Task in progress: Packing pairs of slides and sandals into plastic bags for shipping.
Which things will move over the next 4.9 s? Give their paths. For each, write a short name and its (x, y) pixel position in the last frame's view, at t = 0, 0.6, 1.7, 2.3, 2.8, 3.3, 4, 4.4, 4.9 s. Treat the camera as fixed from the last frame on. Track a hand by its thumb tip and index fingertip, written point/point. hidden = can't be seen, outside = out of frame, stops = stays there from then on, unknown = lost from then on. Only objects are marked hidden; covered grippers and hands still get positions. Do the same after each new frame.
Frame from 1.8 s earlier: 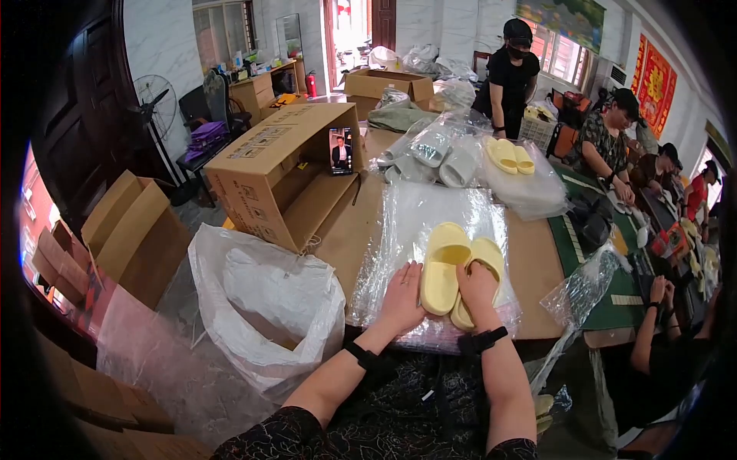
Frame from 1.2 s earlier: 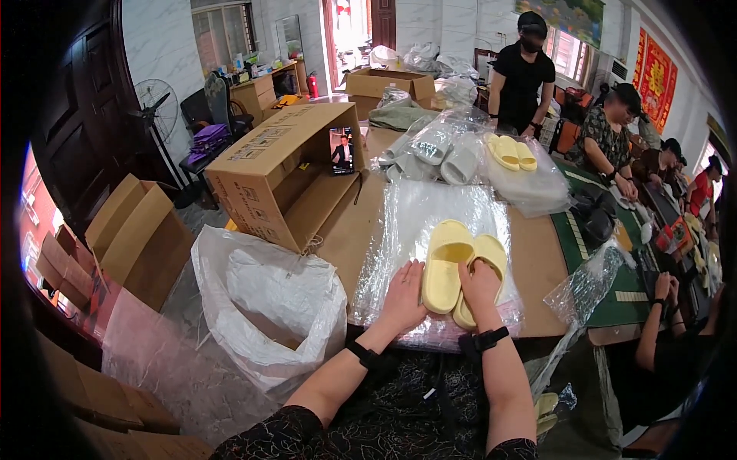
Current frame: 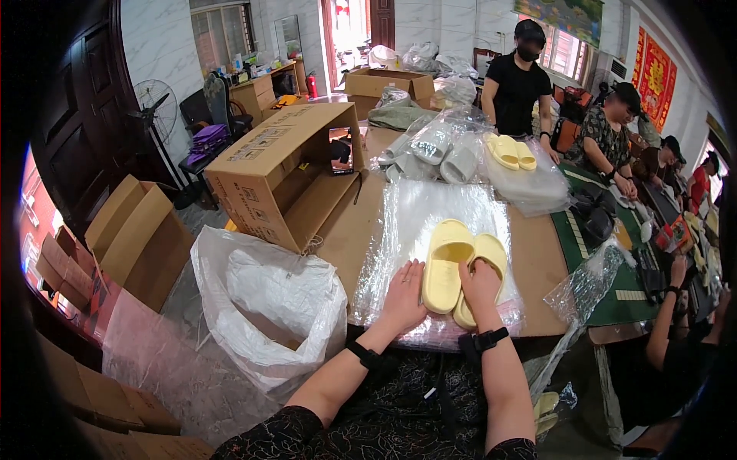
pair of yellow slides: (461, 269) (461, 269) (462, 269) (461, 268) (462, 269) (462, 269) (461, 269) (472, 293) (521, 333)
right hand: (462, 262)/(473, 271) (462, 262)/(472, 271) (463, 262)/(473, 271) (462, 263)/(473, 271) (463, 262)/(473, 271) (462, 262)/(473, 271) (463, 262)/(473, 272) (474, 289)/(483, 299) (529, 336)/(525, 334)

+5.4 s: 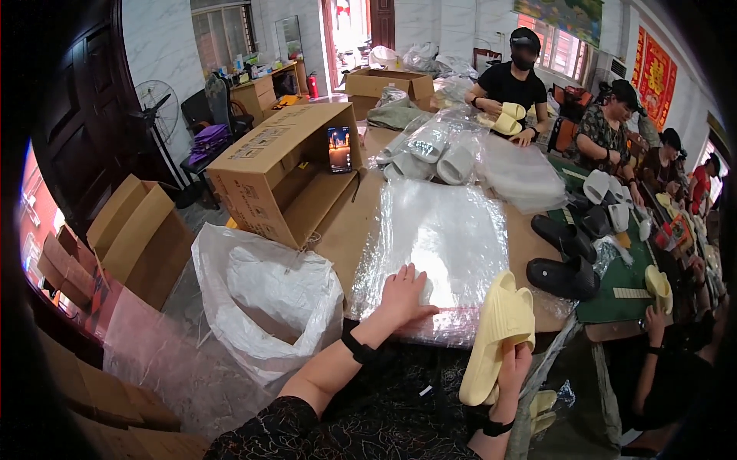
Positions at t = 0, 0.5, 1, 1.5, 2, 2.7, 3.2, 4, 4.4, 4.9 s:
pair of yellow slides: (499, 335) (495, 336) (457, 339) (467, 333) (467, 308) (466, 273) stops
clear plastic bag: (431, 262) (432, 261) (438, 258) (437, 259) (451, 276) (466, 288) (457, 282) stops
left hand: (435, 312)/(422, 271) (425, 310)/(430, 286) (433, 285)/(436, 277) (435, 286)/(441, 270) (453, 322)/(471, 304) (428, 294)/(430, 267) (427, 283)/(424, 255) stops
right hand: (509, 340)/(508, 333) (507, 339)/(504, 335) (473, 351)/(472, 339) (473, 346)/(482, 351) (467, 319)/(475, 325) (444, 331)/(456, 303) (465, 282)/(475, 290) (459, 286)/(472, 297) stops

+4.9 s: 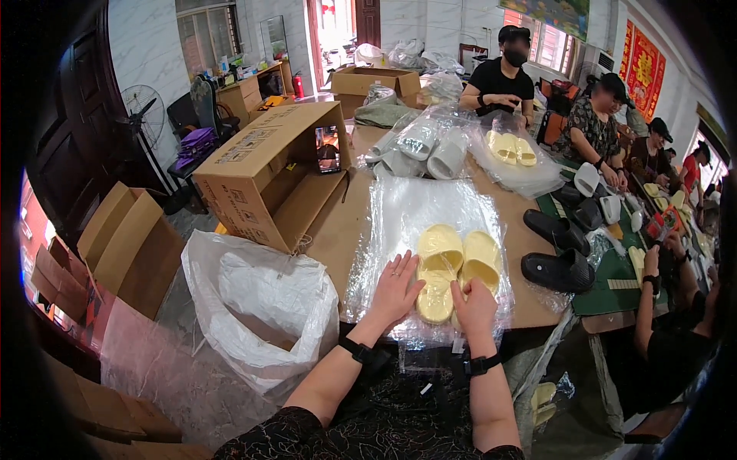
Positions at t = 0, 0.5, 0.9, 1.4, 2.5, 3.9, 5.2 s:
pair of yellow slides: (456, 269) (456, 270) (456, 270) (453, 269) (577, 399) hidden hidden
clear plastic bag: (447, 282) (447, 282) (447, 283) (447, 279) (576, 393) hidden hidden
black slide: (557, 270) (557, 270) (557, 270) (557, 270) (557, 270) (568, 272) (423, 269)
black slide: (556, 230) (556, 230) (556, 230) (556, 230) (556, 230) (556, 230) (485, 244)
right hand: (455, 284)/(468, 293) (454, 284)/(468, 293) (453, 280)/(470, 288) (453, 266)/(464, 275) (592, 388)/(585, 389) (563, 273)/(582, 280) (506, 257)/(511, 244)

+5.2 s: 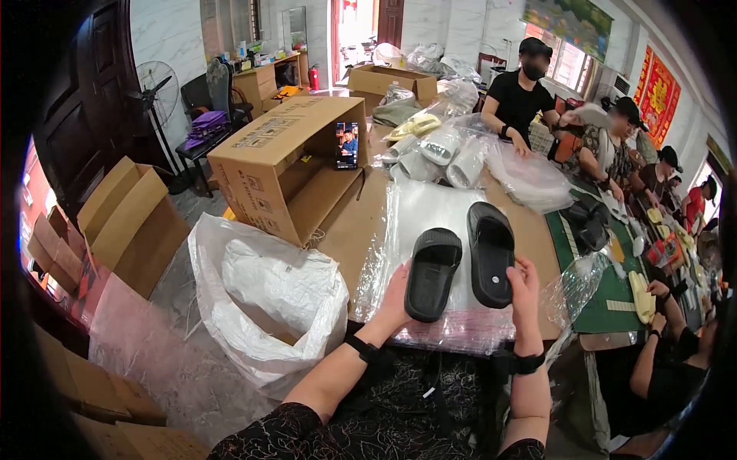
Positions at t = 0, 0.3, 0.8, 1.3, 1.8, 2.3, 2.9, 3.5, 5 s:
black slide: (433, 274) (428, 274) (428, 275) (431, 271) (455, 284) (460, 291) (476, 302) stops
black slide: (491, 253) (477, 270) (467, 286) (467, 285) (492, 295) (497, 295) (512, 305) stops
left hand: (437, 297)/(434, 272) (429, 296)/(425, 267) (426, 297)/(425, 270) (423, 298)/(422, 268) stops
right hand: (512, 268)/(517, 255) (487, 292)/(495, 280) (467, 292)/(479, 283) (446, 270)/(459, 279) (469, 285)/(483, 295) (474, 291)/(486, 303) (488, 305)/(497, 318) stops

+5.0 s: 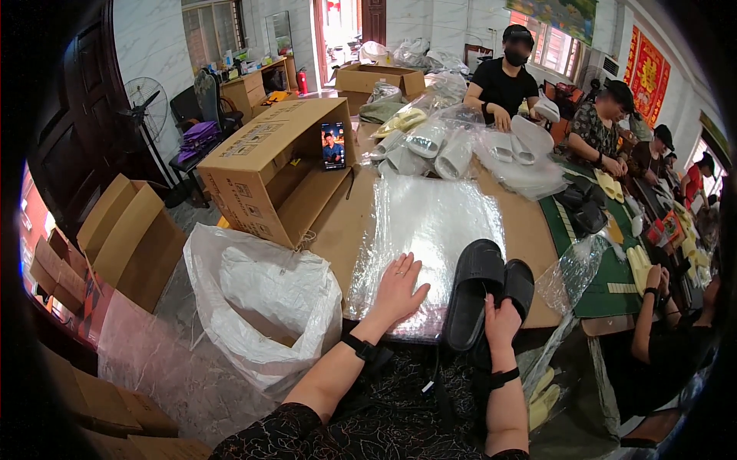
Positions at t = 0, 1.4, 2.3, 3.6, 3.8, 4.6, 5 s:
black slide: (474, 293) (525, 319) (517, 328) (508, 328) stops
black slide: (515, 296) (549, 317) hidden hidden hidden hidden hidden
right hand: (489, 296)/(499, 310) (538, 326)/(536, 328) (529, 333)/(531, 325) (519, 333)/(520, 327) stops

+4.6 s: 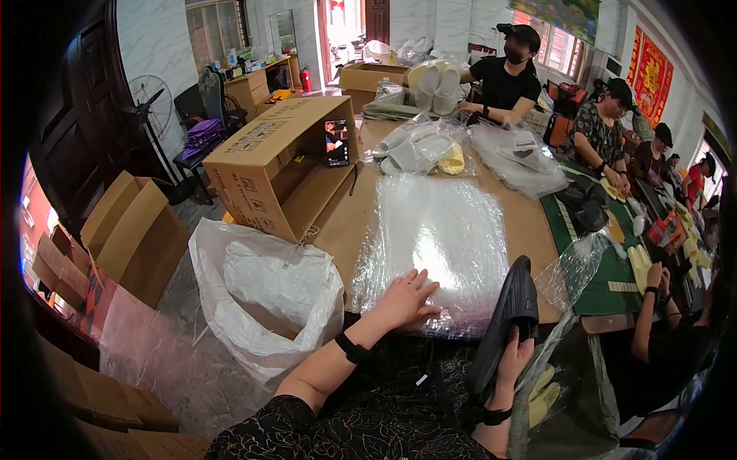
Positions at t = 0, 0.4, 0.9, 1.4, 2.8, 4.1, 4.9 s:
black slide: (504, 323) (504, 323) (503, 325) (502, 324) (447, 349) (454, 358) (443, 258)
black slide: hidden hidden hidden hidden (493, 315) (492, 312) (484, 258)
left hand: (436, 310)/(436, 282) (433, 293)/(435, 274) (444, 316)/(435, 283) (446, 313)/(432, 282) (431, 272)/(431, 262) (457, 300)/(461, 279) (472, 338)/(483, 301)
right hand: (515, 329)/(515, 325) (515, 328)/(515, 324) (513, 329)/(514, 324) (513, 329)/(514, 323) (470, 355)/(486, 353) (469, 339)/(485, 344) (455, 256)/(469, 264)

